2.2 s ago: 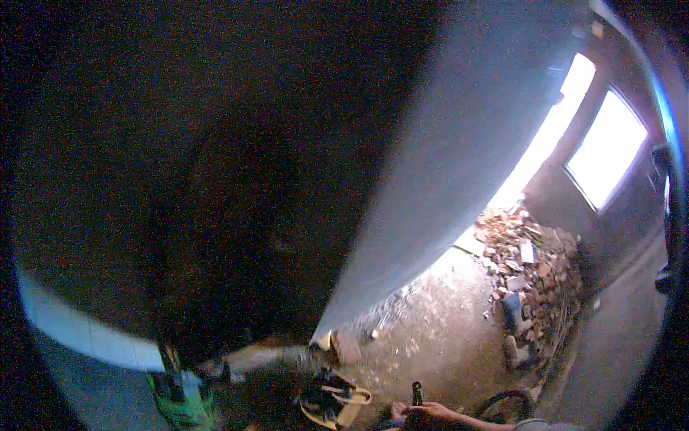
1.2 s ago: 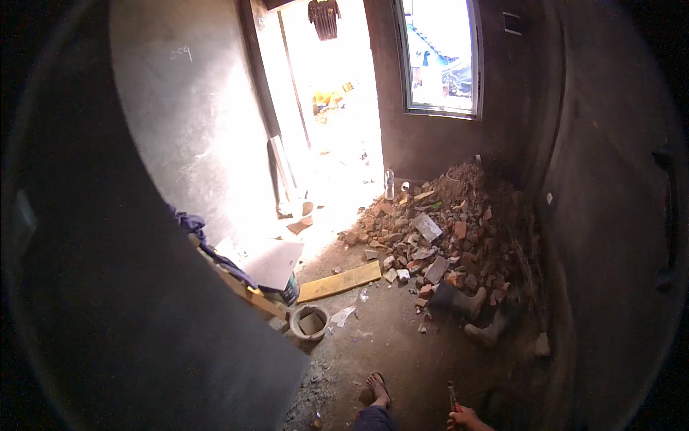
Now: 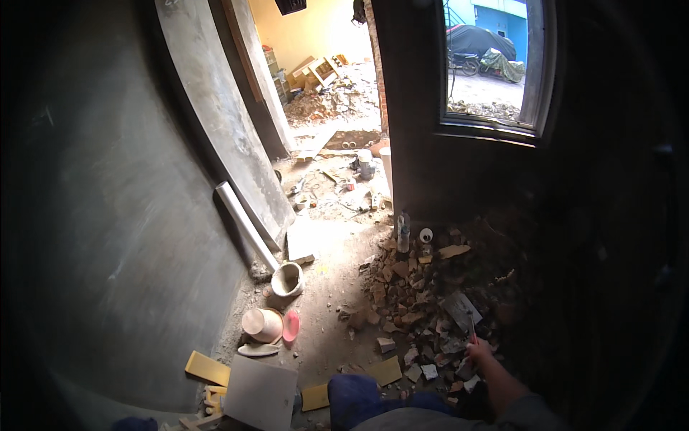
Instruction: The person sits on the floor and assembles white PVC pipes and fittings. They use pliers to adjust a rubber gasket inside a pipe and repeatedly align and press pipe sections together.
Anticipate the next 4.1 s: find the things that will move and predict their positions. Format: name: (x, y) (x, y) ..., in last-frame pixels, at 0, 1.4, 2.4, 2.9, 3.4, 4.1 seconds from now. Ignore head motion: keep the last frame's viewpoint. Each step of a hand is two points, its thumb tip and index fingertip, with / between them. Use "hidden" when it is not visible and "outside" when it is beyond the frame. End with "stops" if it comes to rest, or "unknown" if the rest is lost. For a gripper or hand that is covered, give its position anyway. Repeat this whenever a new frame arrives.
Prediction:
red-handled pliers: (473, 334) (382, 178) (357, 157) (343, 126) (317, 118) (292, 127)
left hand: (334, 383)/(332, 382) (277, 220)/(276, 224) (286, 171)/(285, 174) (286, 156)/(285, 158) (290, 143)/(290, 147) (327, 136)/(328, 137)
right hand: (468, 347)/(467, 343) (379, 185)/(380, 184) (355, 160)/(357, 161) (343, 128)/(344, 129) (321, 117)/(322, 119) (296, 122)/(294, 124)

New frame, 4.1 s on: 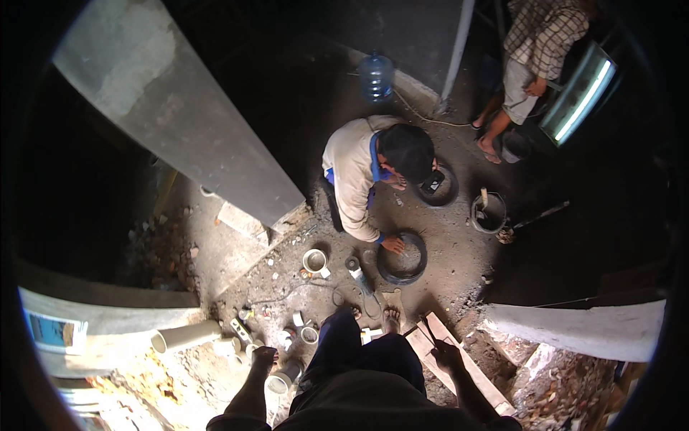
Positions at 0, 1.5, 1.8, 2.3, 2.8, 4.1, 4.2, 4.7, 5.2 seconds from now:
red-handled pliers: (428, 333) (340, 356) (344, 343) (342, 320) (345, 319) hidden hidden (343, 323) (343, 323)
thin metal wire: hidden (348, 330) (348, 315) (333, 243) (344, 223) (316, 307) (312, 315) (288, 361) (276, 354)
left hand: (274, 350)/(276, 351) (344, 352)/(346, 355) (346, 338)/(347, 342) (347, 321)/(345, 324) (350, 319)/(347, 323) (307, 302)/(312, 292) (296, 310)/(298, 300) (259, 375)/(258, 366) (261, 384)/(259, 379)
right hand: (431, 352)/(434, 343) (349, 332)/(349, 331) (349, 314)/(348, 313) (333, 243)/(333, 241) (347, 227)/(348, 225) (321, 311)/(321, 310) (315, 321)/(315, 322) (308, 350)/(308, 349) (287, 322)/(289, 322)

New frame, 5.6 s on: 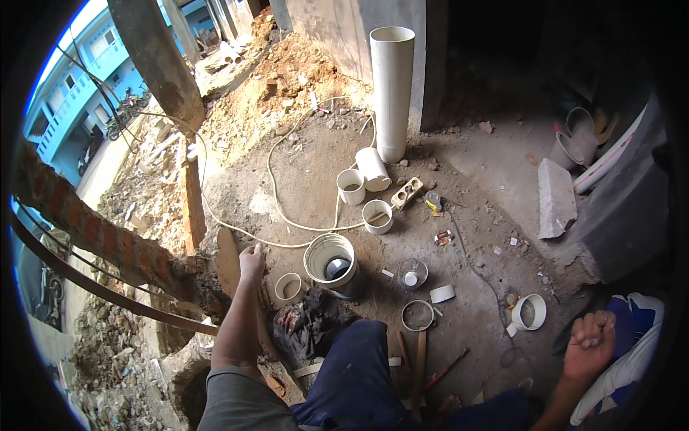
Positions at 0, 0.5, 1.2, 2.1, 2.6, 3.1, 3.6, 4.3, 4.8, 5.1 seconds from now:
thin metal wire: (420, 296) (416, 328) (355, 306) (334, 323) (325, 314) (329, 295) (302, 287) (330, 241) (338, 243) (336, 244)
left hand: (260, 242)/(263, 249) (348, 308)/(397, 299) (291, 239)/(304, 223) (259, 240)/(268, 227) (254, 236)/(263, 223) (277, 248)/(289, 238) (233, 245)/(242, 236) (295, 262)/(299, 256) (304, 254)/(306, 252) (313, 284)/(308, 258)
right hand: (610, 321)/(604, 328) (497, 366)/(486, 380) (440, 366)/(437, 369) (402, 383)/(397, 386) (405, 376)/(403, 374) (367, 358)/(379, 326) (362, 319)/(360, 316) (372, 235)/(370, 230) (369, 272)/(371, 253) (352, 292)/(368, 255)

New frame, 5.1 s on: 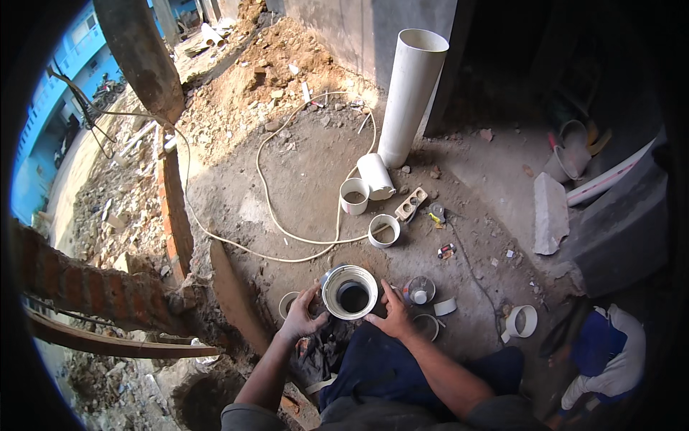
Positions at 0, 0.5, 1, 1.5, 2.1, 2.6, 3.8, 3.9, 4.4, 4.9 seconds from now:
thin metal wire: (350, 269) (348, 297) (350, 321) (354, 320) (356, 317) (396, 291) (312, 308) (319, 287) (348, 360) (382, 347)
left hand: (328, 311)/(319, 284) (331, 318)/(323, 297) (336, 318)/(339, 323) (345, 318)/(350, 324) (323, 319)/(326, 319) (277, 320)/(273, 318) (235, 300)/(244, 297) (269, 327)/(276, 315) (340, 374)/(344, 363) (344, 376)/(350, 364)
right hand: (368, 317)/(383, 280) (366, 317)/(377, 293) (369, 314)/(369, 310) (365, 313)/(369, 310) (390, 296)/(391, 294) (425, 303)/(426, 303) (384, 340)/(383, 328) (348, 354)/(347, 341) (356, 376)/(352, 364) (385, 369)/(387, 350)

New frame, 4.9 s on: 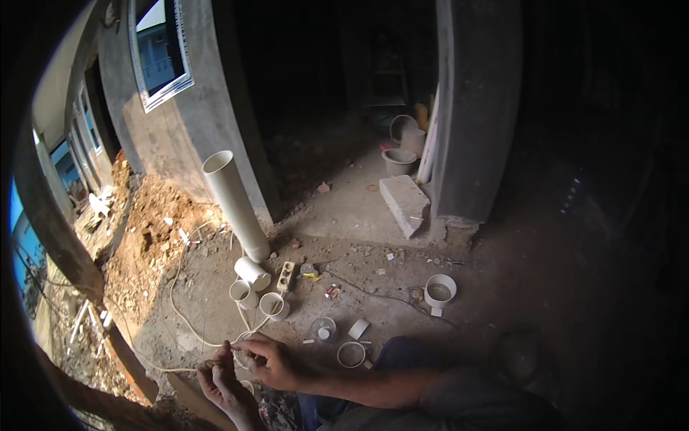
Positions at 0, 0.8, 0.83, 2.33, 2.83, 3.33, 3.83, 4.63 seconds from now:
thin metal wire: (229, 343) (273, 334) (273, 338) (304, 359) (292, 367) (301, 369) (287, 372) (251, 340)
left hand: (213, 364)/(216, 358) (228, 322)/(230, 321) (226, 323)/(228, 322) (292, 359)/(296, 341) (265, 360)/(261, 351) (290, 368)/(284, 363) (277, 387)/(272, 371) (236, 374)/(235, 374)
right hand: (249, 361)/(239, 346) (294, 340)/(280, 330) (299, 342)/(285, 334) (309, 367)/(304, 364) (321, 374)/(319, 374) (313, 372)/(312, 373) (300, 367)/(297, 368) (278, 330)/(276, 329)

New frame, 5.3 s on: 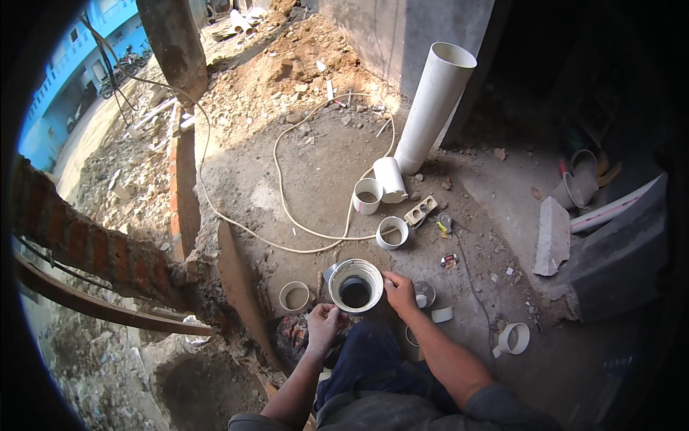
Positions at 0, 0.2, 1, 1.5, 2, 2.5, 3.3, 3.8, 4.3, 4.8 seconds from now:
thin metal wire: (353, 289) (362, 305) (360, 312) (367, 315) (372, 316) (373, 312) (381, 301) stops
left hand: (335, 307)/(335, 309) (338, 306)/(339, 309) (338, 307)/(338, 309) (345, 313)/(346, 313) (357, 315)/(360, 315) (364, 316)/(365, 316) (369, 315)/(388, 288) (373, 313)/(384, 294) stops
right hand: (385, 279)/(380, 272) (387, 288)/(384, 279) (379, 306)/(379, 297) (380, 304)/(379, 298) (381, 311)/(381, 298) (380, 311)/(382, 301) (383, 302)/(381, 303) (383, 304)/(382, 303) (386, 320)/(387, 318) (385, 314)/(385, 312)

